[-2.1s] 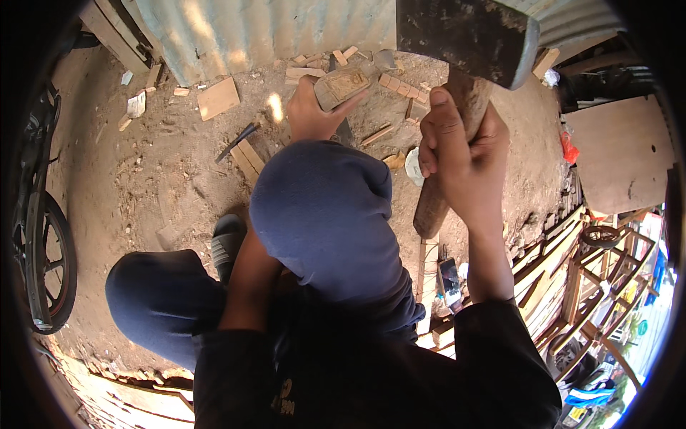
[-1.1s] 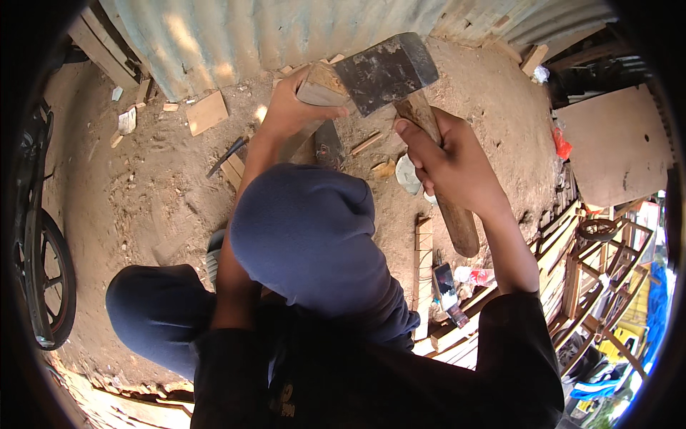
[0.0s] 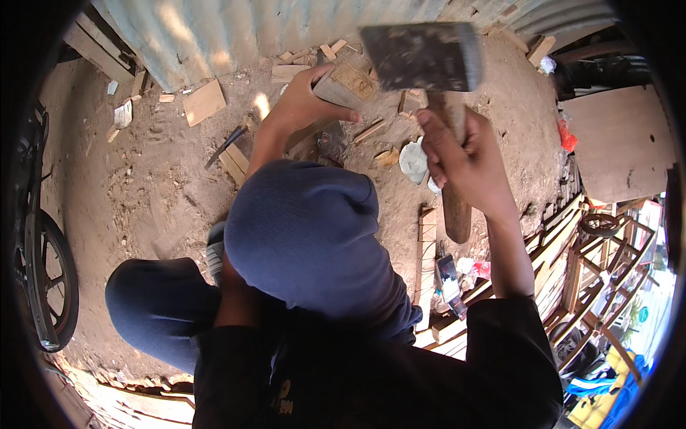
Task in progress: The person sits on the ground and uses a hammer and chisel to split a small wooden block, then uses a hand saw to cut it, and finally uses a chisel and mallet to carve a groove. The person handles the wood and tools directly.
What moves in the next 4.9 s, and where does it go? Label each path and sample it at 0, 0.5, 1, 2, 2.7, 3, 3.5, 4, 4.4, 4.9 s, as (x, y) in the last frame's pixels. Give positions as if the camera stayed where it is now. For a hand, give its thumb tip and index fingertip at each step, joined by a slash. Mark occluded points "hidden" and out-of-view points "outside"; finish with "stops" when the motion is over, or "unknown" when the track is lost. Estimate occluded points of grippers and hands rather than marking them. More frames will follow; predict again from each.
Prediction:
hatchet with wooden handle: (444, 101) (423, 111) (450, 101) (461, 134) (468, 116) (425, 121) (410, 152) (406, 184) (395, 182) (395, 182)
thick wooden plank: (330, 105) (329, 106) (331, 108) (327, 108) (333, 113) (338, 104) (314, 98) (208, 113) (236, 173) (232, 185)
hand saw: (331, 137) (331, 137) (331, 137) (331, 137) (331, 137) (331, 137) (331, 137) (331, 137) (331, 137) (307, 105)
left hand: (357, 121)/(337, 73) (358, 124)/(340, 73) (358, 126)/(342, 75) (351, 123)/(336, 76) (358, 129)/(342, 83) (367, 123)/(358, 81) (334, 101)/(321, 78) (212, 86)/(207, 95) (275, 146)/(256, 149) (236, 142)/(226, 140)
right hand: (418, 119)/(426, 142) (410, 134)/(421, 141) (436, 118)/(438, 133) (420, 135)/(421, 144) (446, 125)/(449, 149) (414, 137)/(421, 136) (406, 153)/(408, 167) (405, 189)/(408, 198) (345, 181)/(350, 172) (322, 183)/(324, 168)

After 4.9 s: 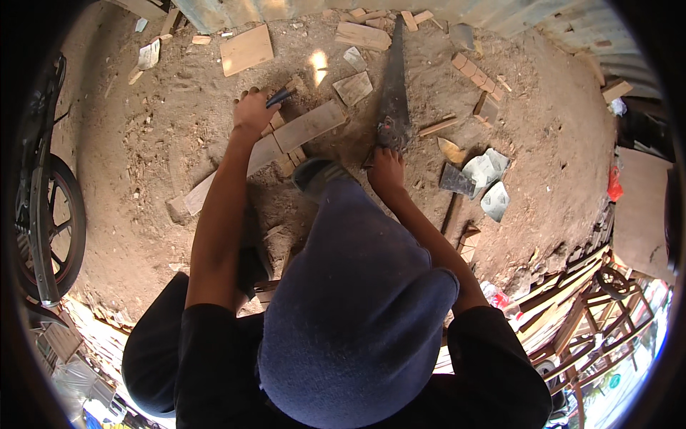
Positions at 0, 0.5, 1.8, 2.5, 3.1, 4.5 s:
thick wooden plank: (268, 150) (268, 150) (268, 150) (255, 156) stops
hand saw: (394, 107) (404, 121) (395, 132) (380, 134) (353, 127) (369, 167)
dark metal chisel: (268, 104) (261, 107) (261, 97) (228, 117) stops
left hand: (278, 103)/(266, 97) (242, 118)/(241, 110) (236, 117)/(236, 118) (245, 140)/(242, 140) (238, 147)/(232, 156) (233, 148)/(226, 159)
right hand: (370, 170)/(377, 153) (402, 183)/(405, 180) (411, 226)/(412, 228) (397, 202)/(397, 206) (372, 176)/(375, 184) (400, 229)/(404, 238)

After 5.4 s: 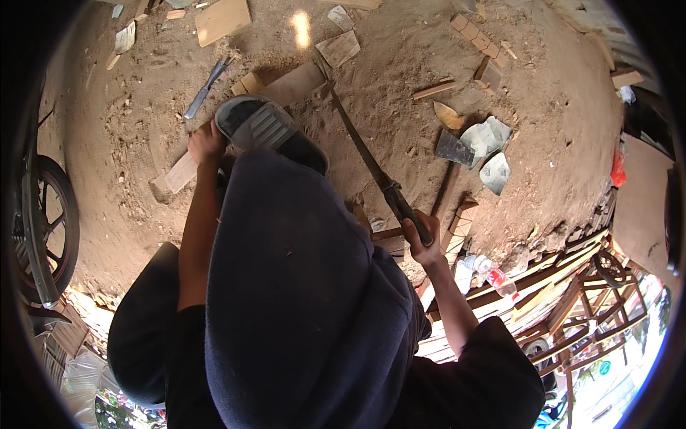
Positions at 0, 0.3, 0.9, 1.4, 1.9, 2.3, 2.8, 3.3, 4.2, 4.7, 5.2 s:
hand saw: (371, 163) (375, 169) (387, 182) (375, 171) (385, 198) (383, 186) (400, 189) (341, 82) (338, 90) (344, 108) (356, 135)
right hand: (403, 223)/(407, 232) (410, 235)/(410, 241) (424, 259)/(419, 269) (414, 242)/(412, 257) (411, 259)/(414, 269) (408, 246)/(408, 255) (431, 254)/(428, 269) (363, 129)/(360, 144) (363, 139)/(366, 153) (368, 169)/(374, 182) (382, 200)/(387, 209)

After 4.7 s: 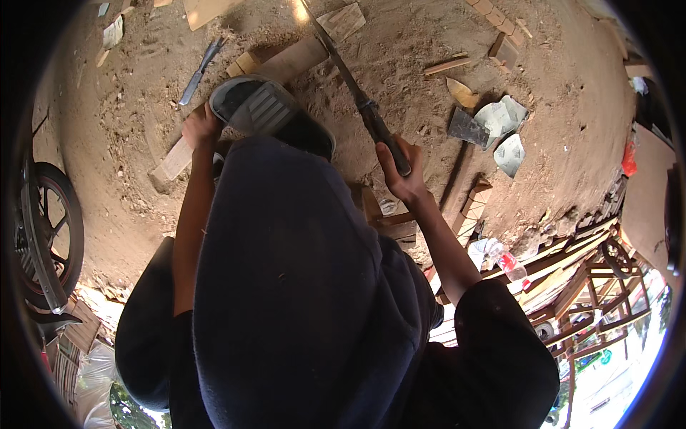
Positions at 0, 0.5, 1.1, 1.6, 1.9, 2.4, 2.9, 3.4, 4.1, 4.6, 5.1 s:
thick wooden plank: (234, 106) (232, 98) (228, 92) (255, 70) (269, 73) (152, 71) outside outside outside (212, 9) (191, 33)
hand saw: (352, 84) (365, 113) (367, 115) (421, 134) (455, 118) (600, 122) hidden outside outside (520, 5) hidden
left hand: (208, 100)/(203, 113) (209, 97)/(204, 103) (207, 99)/(201, 108) (259, 46)/(246, 34) (297, 56)/(286, 30) unknown
right hand: (379, 150)/(385, 163) (394, 184)/(398, 193) (398, 191)/(399, 200) (441, 214)/(433, 223) (464, 223)/(454, 231) (571, 272)/(550, 268) unknown

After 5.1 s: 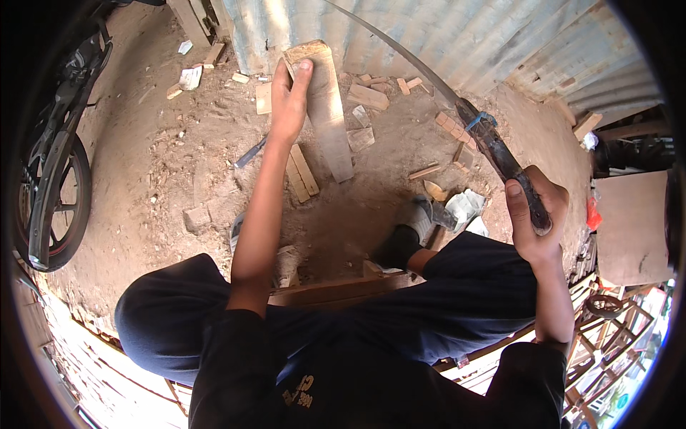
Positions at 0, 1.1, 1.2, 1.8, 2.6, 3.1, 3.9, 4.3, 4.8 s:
thick wooden plank: (326, 112) (345, 127) (345, 126) (344, 121) (337, 134) (352, 124) (345, 140) (351, 137) (297, 125)
hand saw: (450, 97) (425, 104) (425, 104) (411, 102) (371, 122) (388, 113) (362, 124) (370, 122) (510, 119)
left hand: (307, 60)/(301, 56) (343, 87)/(322, 66) (337, 87)/(321, 66) (317, 80)/(322, 67) (292, 63)/(327, 76) (371, 117)/(358, 97) (368, 103)/(349, 107) (371, 101)/(356, 107) (277, 82)/(273, 80)
right hand: (505, 180)/(514, 199) (498, 195)/(505, 209) (498, 194)/(505, 208) (485, 201)/(498, 206) (452, 223)/(475, 217) (461, 211)/(486, 211) (441, 227)/(470, 224) (443, 229)/(475, 231) (541, 207)/(545, 214)

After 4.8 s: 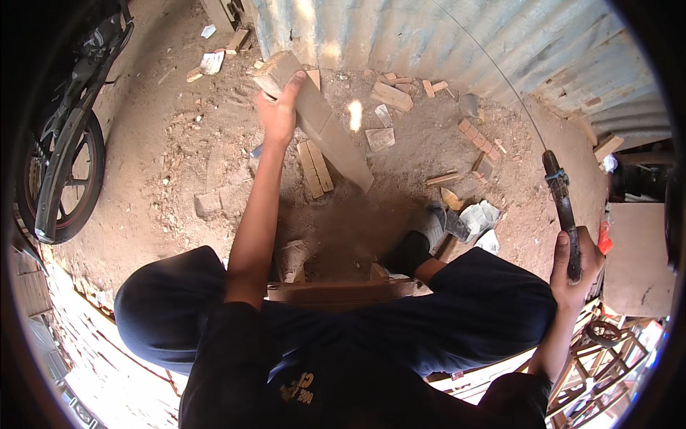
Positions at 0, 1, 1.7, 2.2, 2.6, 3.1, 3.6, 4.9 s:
thick wooden plank: (319, 120) (393, 154) (409, 135) (409, 137) (411, 138) (355, 126) (395, 144) (407, 155)
hand saw: (539, 139) (426, 147) (432, 151) (429, 151) (434, 150) (558, 147) (441, 152) (436, 162)
left hand: (301, 74)/(298, 72) (423, 149)/(422, 137) (426, 146)/(437, 136) (427, 144)/(433, 139) (436, 138)/(426, 137) (364, 86)/(352, 76) (413, 137)/(403, 118) (416, 147)/(411, 128)
right hand: (558, 236)/(561, 243) (480, 266)/(505, 272) (480, 273)/(505, 277) (477, 276)/(500, 272) (475, 275)/(505, 284) (571, 223)/(570, 240) (503, 273)/(520, 268) (500, 283)/(520, 270)

